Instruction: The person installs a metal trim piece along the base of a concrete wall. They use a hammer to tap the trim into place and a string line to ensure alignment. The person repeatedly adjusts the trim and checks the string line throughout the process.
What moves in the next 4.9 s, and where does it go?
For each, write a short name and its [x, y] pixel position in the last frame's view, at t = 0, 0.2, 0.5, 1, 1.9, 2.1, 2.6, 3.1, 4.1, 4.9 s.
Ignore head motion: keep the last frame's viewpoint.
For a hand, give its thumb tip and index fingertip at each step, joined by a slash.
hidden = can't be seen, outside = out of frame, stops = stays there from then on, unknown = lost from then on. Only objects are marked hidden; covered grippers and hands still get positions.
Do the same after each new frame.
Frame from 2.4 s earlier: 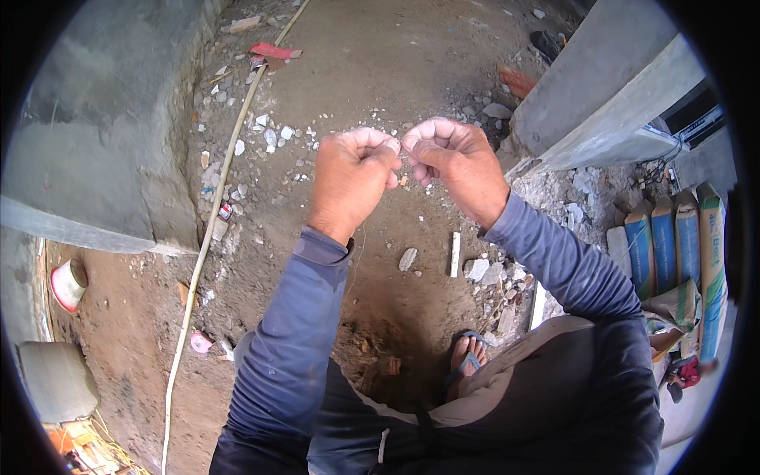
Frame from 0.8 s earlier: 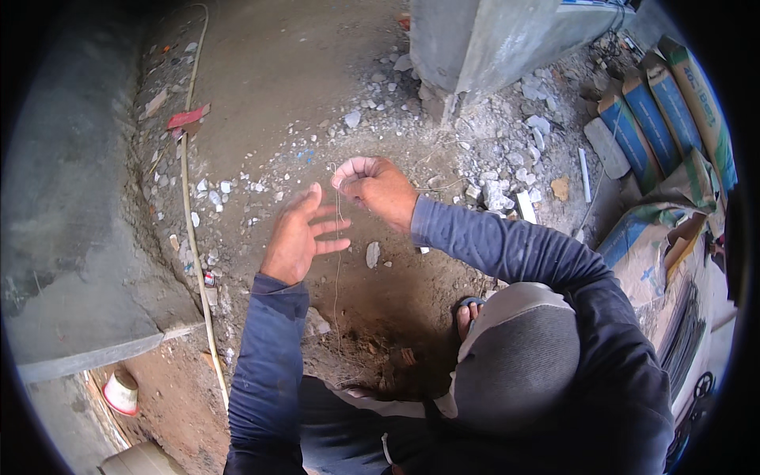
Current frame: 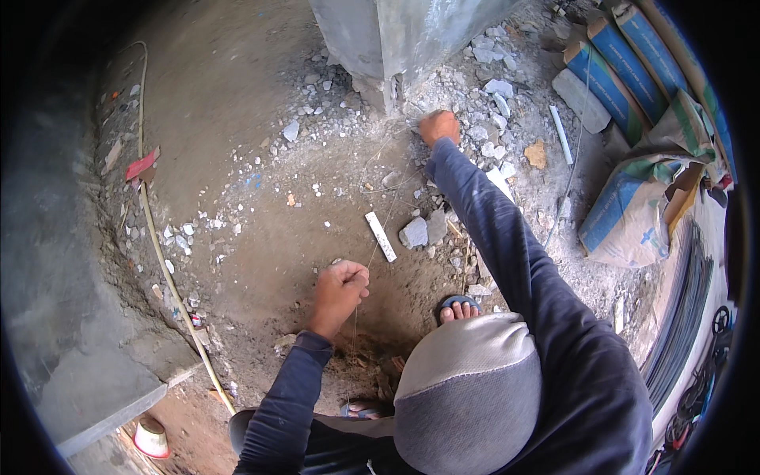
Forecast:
thin string line: [387, 220] [388, 216] [382, 204] [370, 192] [354, 183] [345, 184] [347, 184] [347, 188] [349, 201] [356, 194]
left hand: [365, 273]/[367, 275] [365, 270]/[367, 273] [356, 267]/[359, 269] [332, 260]/[335, 261] [305, 254]/[306, 254] [287, 260]/[289, 255] [287, 259]/[288, 257] [289, 268]/[291, 266] [304, 277]/[308, 275] [309, 274]/[310, 274]
right hand: [425, 119]/[432, 120] [424, 119]/[430, 119] [418, 116]/[426, 119] [420, 111]/[421, 110] [415, 103]/[415, 103] [437, 100]/[436, 102] [511, 157]/[508, 155] [409, 107]/[409, 107] [507, 166]/[506, 165] [415, 101]/[418, 106]

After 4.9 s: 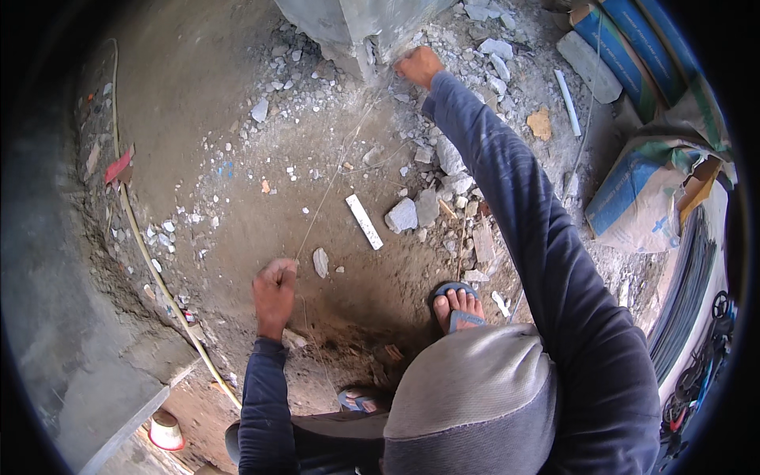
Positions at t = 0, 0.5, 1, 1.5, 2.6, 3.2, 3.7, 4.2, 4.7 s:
thin string line: [335, 175] [316, 176] [320, 171] [319, 172] [321, 173] [324, 166] stops
long silver metal trim: [527, 227] [527, 227] [587, 139] outside [523, 25] [533, 148] [533, 148] [533, 148] [529, 178]
left hand: [290, 268]/[291, 266] [265, 266]/[270, 261] [271, 246]/[272, 245] [271, 244]/[274, 243] [272, 243]/[274, 241] [267, 249]/[269, 247] [268, 251]/[269, 250] stops
right hand: [398, 66]/[402, 71] [479, 106]/[484, 101] [577, 125]/[591, 102] unknown

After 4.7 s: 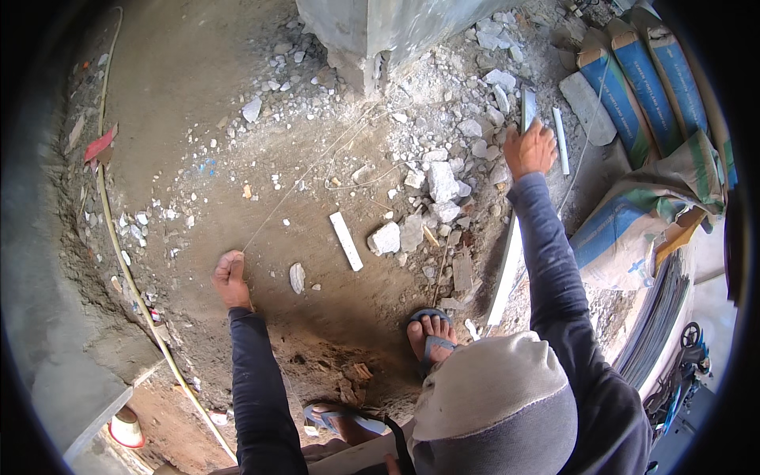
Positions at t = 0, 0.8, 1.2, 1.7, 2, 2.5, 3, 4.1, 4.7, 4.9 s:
thin string line: [309, 169] [304, 181] [301, 186] [304, 185] [303, 187] [307, 174] [312, 169] [306, 198] [396, 120] [403, 111]
long silver metal trim: [519, 214] [574, 64] outside outside [513, 46] [509, 151] stops
left hand: [238, 257]/[240, 256] [244, 254]/[246, 253] [244, 255]/[245, 255] [243, 254]/[245, 255] [243, 256]/[246, 256] [239, 258]/[240, 257] [239, 257]/[241, 256] [253, 281]/[257, 275] [394, 114]/[394, 114] [394, 111]/[395, 104]
right hand: [513, 129]/[533, 123] outside unknown

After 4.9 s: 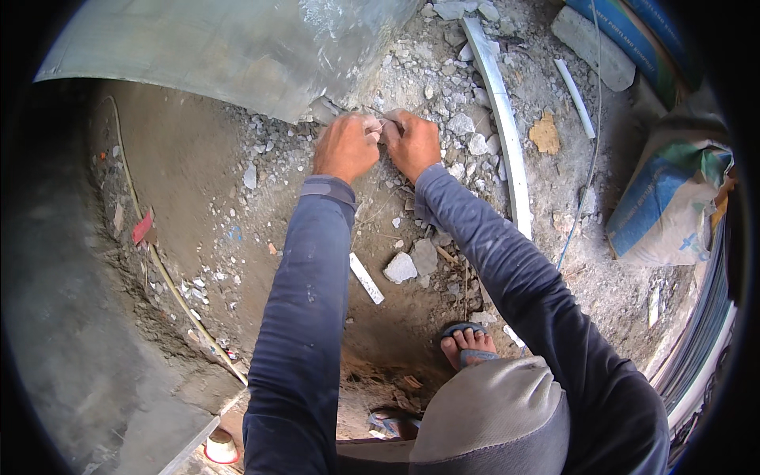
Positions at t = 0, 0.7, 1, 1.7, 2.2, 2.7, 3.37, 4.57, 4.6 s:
thin string line: [382, 133] [371, 135] [367, 148] [358, 132] [357, 139] [350, 140] [318, 200] [317, 221] [318, 221]
long silver metal trim: [508, 133] [508, 133] [508, 133] [508, 133] [508, 133] [508, 133] [517, 155] [212, 72] [214, 70]
left hand: [372, 137]/[373, 128] [363, 132]/[373, 111] [357, 142]/[361, 119] [340, 156]/[347, 154] [343, 163]/[346, 160] [330, 163]/[334, 160] [284, 273]/[284, 268] [286, 291]/[285, 284] [286, 290]/[286, 283]
right hand: [391, 124]/[388, 120] [366, 149]/[371, 150] [356, 178]/[361, 175] [377, 106]/[379, 107] [378, 100]/[378, 108] [370, 102]/[372, 107] [500, 119]/[523, 113] outside outside

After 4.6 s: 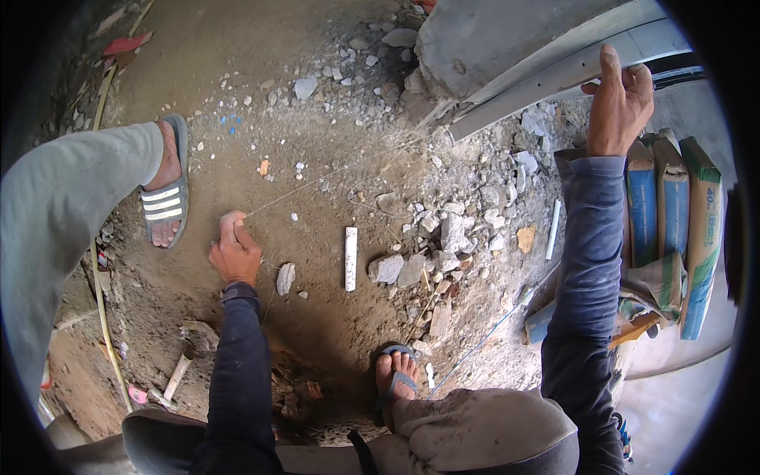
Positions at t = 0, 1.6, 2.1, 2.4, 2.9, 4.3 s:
long silver metal trim: [570, 71] [515, 225] [515, 225] [515, 225] [515, 225] [532, 226]
right hand: [604, 47]/[606, 59] [451, 145]/[451, 145] [446, 134]/[443, 137] [444, 133]/[440, 134] [443, 132]/[440, 136] [540, 188]/[548, 193]

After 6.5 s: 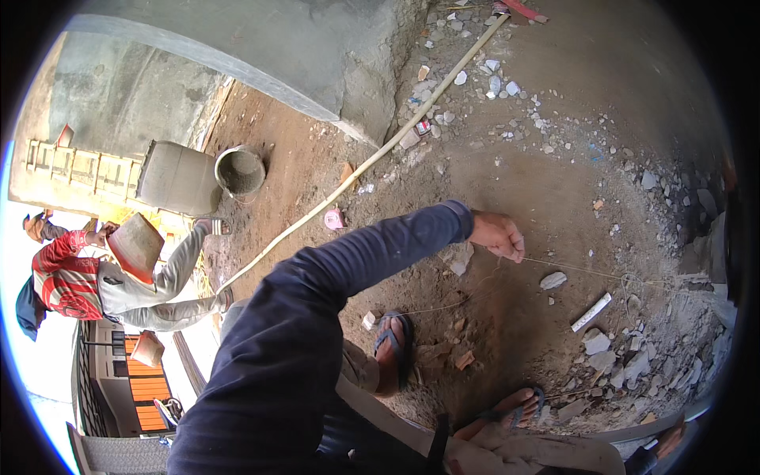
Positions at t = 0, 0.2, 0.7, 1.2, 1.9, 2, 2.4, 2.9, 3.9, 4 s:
thin string line: [582, 271] [534, 259] [474, 212] [383, 160] [376, 162] [378, 156] [384, 160] [408, 161] stops
long silver metal trim: [635, 432] [647, 416] [592, 433] [592, 433] hidden hidden hidden hidden hidden hidden
left hand: [511, 258]/[511, 262] [443, 240]/[447, 248] [360, 188]/[362, 187] [364, 158]/[367, 155] [360, 155]/[361, 148] [369, 155]/[372, 150] [381, 160]/[384, 161] [404, 162]/[407, 162] [397, 163]/[401, 163] [398, 163]/[401, 163]
right hand: [680, 413]/[679, 416] [674, 403]/[668, 405] [666, 325]/[674, 319] [395, 157]/[397, 152] [384, 158]/[387, 159] [382, 156]/[385, 159] [388, 157]/[387, 159] [409, 159]/[408, 154] stops

